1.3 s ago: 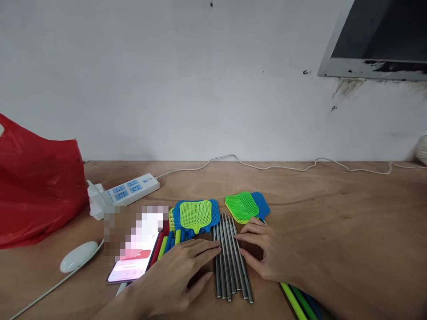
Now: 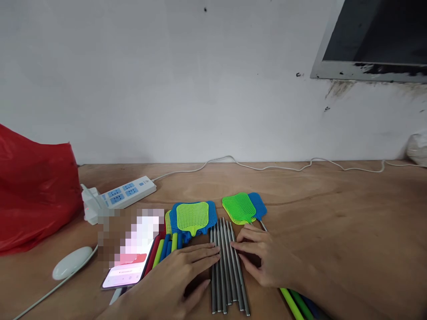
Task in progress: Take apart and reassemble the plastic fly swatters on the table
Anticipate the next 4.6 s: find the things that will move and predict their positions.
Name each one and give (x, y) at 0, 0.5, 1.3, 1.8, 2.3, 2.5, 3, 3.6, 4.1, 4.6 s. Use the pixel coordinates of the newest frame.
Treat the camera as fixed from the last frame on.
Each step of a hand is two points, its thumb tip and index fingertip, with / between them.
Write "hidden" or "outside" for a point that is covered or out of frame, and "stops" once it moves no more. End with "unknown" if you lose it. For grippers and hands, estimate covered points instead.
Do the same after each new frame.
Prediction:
green fly swatter head: (239, 207) (239, 207) (242, 204) (236, 193) (244, 188) (259, 188) (265, 197) (267, 208) (275, 204) (283, 207)
green handle grip: (301, 305) (301, 305) (287, 284) (298, 276) (274, 279) (243, 273) (217, 254) (208, 261) (197, 271) (195, 269)
telescopic metal rod: hidden hidden (263, 241) (265, 232) (258, 227) (252, 225) (238, 228) (229, 240) (233, 240) (235, 239)
left hand: (206, 284)/(230, 258) (204, 284)/(228, 265) (208, 267)/(212, 276) (206, 268)/(208, 278) (207, 268)/(212, 274) (207, 267)/(212, 273) (214, 261)/(207, 279) (215, 262)/(211, 271) (219, 262)/(207, 282) (213, 262)/(205, 279)
right hand: (241, 255)/(229, 256) (249, 230)/(249, 234) (257, 227)/(263, 232) (250, 211)/(254, 216) (251, 209)/(255, 218) (251, 210)/(255, 217) (249, 216)/(247, 218) (245, 227)/(243, 227) (252, 223)/(253, 224) (259, 221)/(259, 223)

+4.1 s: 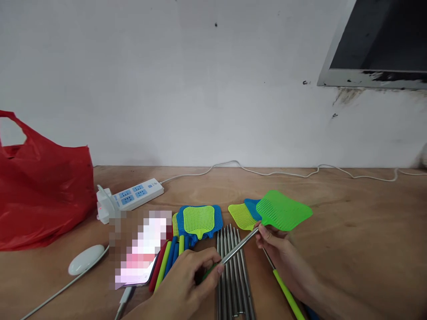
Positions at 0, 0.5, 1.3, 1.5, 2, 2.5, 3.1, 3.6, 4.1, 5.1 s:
green fly swatter head: (283, 211) (291, 214) (294, 216) (296, 223) (287, 233) (286, 226) (284, 227) (285, 230) (283, 214) (287, 201)
green handle grip: (207, 273) (205, 271) (192, 268) (189, 267) (207, 266) (207, 261) (214, 258) (214, 268) (223, 256) (190, 247)
telescopic metal rod: (240, 244) (242, 244) (240, 247) (238, 245) (237, 252) (238, 247) (235, 249) (237, 253) (242, 244) (249, 249)
left hand: (226, 266)/(214, 286) (221, 266)/(213, 282) (214, 266)/(208, 283) (205, 264)/(202, 276) (216, 264)/(210, 281) (218, 263)/(213, 278) (220, 261)/(216, 277) (223, 256)/(204, 285) (228, 263)/(223, 284) (197, 244)/(197, 237)
right hand: (260, 229)/(260, 230) (267, 227)/(266, 229) (272, 225)/(267, 230) (280, 222)/(268, 230) (263, 232)/(254, 243) (263, 228)/(250, 237) (251, 233)/(241, 240) (253, 238)/(247, 243) (251, 228)/(242, 242) (261, 218)/(257, 231)

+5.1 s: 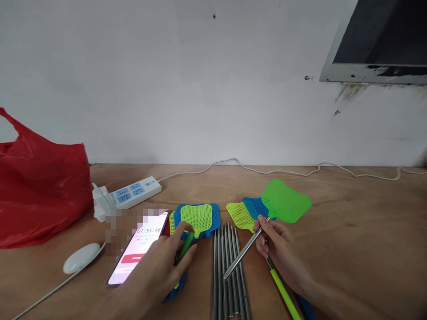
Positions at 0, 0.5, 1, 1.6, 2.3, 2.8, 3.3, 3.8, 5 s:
green fly swatter head: (286, 201) (274, 199) (242, 197) (211, 236) (208, 242) (197, 233) (207, 256) (208, 262) (196, 220)
green handle grip: (185, 246) (170, 245) hidden hidden hidden hidden hidden hidden hidden
telescopic metal rod: (246, 250) (244, 257) (278, 271) (282, 293) (282, 299) (282, 280) (278, 278) (275, 278) (280, 275)
left hand: (193, 244)/(193, 236) (175, 238)/(174, 232) (176, 235)/(175, 231) (193, 231)/(205, 220) (201, 233)/(191, 247) (192, 220)/(187, 235) (200, 236)/(194, 255) (202, 237)/(200, 252) (188, 223)/(190, 223)
right hand: (258, 218)/(254, 231) (254, 217)/(253, 235) (253, 220)/(259, 242) (242, 256)/(258, 278) (237, 263)/(258, 286) (246, 244)/(262, 262) (248, 242)/(257, 260) (244, 241)/(238, 257) (249, 232)/(238, 240)

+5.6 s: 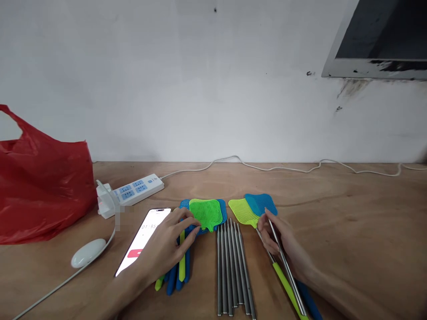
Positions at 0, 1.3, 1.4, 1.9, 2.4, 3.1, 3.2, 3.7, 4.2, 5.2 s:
telescopic metal rod: (285, 262) (250, 265) (250, 267) stops
lime yellow fly swatter head: (244, 212) (244, 212) (244, 212) (244, 212) (247, 191) (270, 196) (272, 196) (283, 209) (277, 215) (295, 218)
lime yellow handle grip: (289, 291) (289, 291) (289, 291) (289, 291) (292, 286) (238, 275) (228, 269) (217, 255) (214, 258) (208, 266)
telescopic metal rod: (266, 247) (266, 247) (266, 247) (266, 247) (270, 237) (260, 229) (256, 229) (246, 235) (239, 244) (250, 249)
left hand: (197, 227)/(201, 228) (208, 254)/(211, 263) (208, 255)/(213, 263) (209, 256)/(212, 265) (209, 257)/(210, 266) (213, 256)/(212, 270) (214, 255)/(216, 269) (223, 259)/(223, 259) (228, 255)/(220, 270) (229, 262)/(216, 279)
right hand: (264, 209)/(260, 230) (248, 243)/(240, 245) (250, 239)/(245, 244) (260, 233)/(266, 241) (257, 219)/(262, 229) (261, 216)/(257, 216) (262, 217)/(256, 216) (256, 229)/(251, 229) (245, 233)/(242, 234) (252, 237)/(247, 239)

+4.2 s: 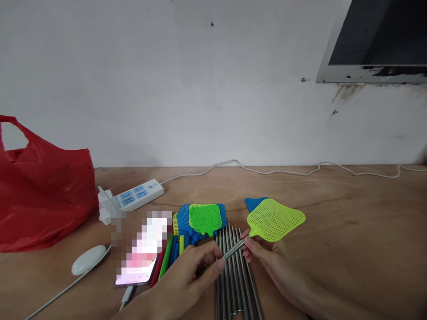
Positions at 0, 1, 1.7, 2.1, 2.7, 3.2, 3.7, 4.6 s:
lime yellow fly swatter head: (275, 220) (293, 222) (306, 224) (305, 225) (285, 226) (289, 213) (275, 197) (253, 199)
lime yellow handle grip: (213, 264) (207, 273) (198, 277) (191, 266) (204, 263) (205, 268) (183, 239) (172, 274)
telescopic metal rod: (234, 249) (241, 250) (244, 251) (242, 245) (237, 246) (241, 242) (253, 258) (283, 275)
left hand: (227, 260)/(219, 276) (228, 268)/(216, 286) (216, 271)/(208, 289) (202, 265)/(196, 280) (214, 261)/(207, 279) (214, 254)/(197, 286) (188, 235)/(190, 229) (185, 229)/(180, 224)
right hand: (244, 238)/(241, 239) (250, 243)/(246, 245) (266, 231)/(258, 237) (283, 222)/(269, 231) (256, 230)/(241, 241) (263, 223)/(259, 232) (260, 214)/(259, 231) (256, 219)/(266, 241)

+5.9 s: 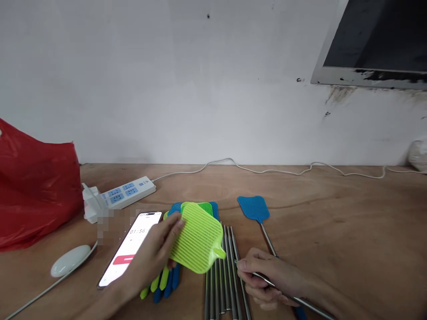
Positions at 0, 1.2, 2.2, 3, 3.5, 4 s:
lime yellow fly swatter head: (197, 237) (200, 214) (193, 217) stops
telescopic metal rod: (284, 290) (280, 272) (276, 272) (246, 273) stops
blue fly swatter: (254, 208) (254, 208) (254, 208) (254, 208) (251, 206) (248, 195)
left hand: (185, 220)/(182, 234) (185, 222)/(191, 218) (187, 233)/(193, 230) (197, 261)/(202, 269) (203, 277)/(209, 281) (203, 278)/(209, 276)
right hand: (236, 260)/(264, 283) (249, 222)/(234, 223) (254, 214)/(256, 238) (256, 228)/(254, 229) (264, 230)/(260, 223) (255, 213)/(257, 213)

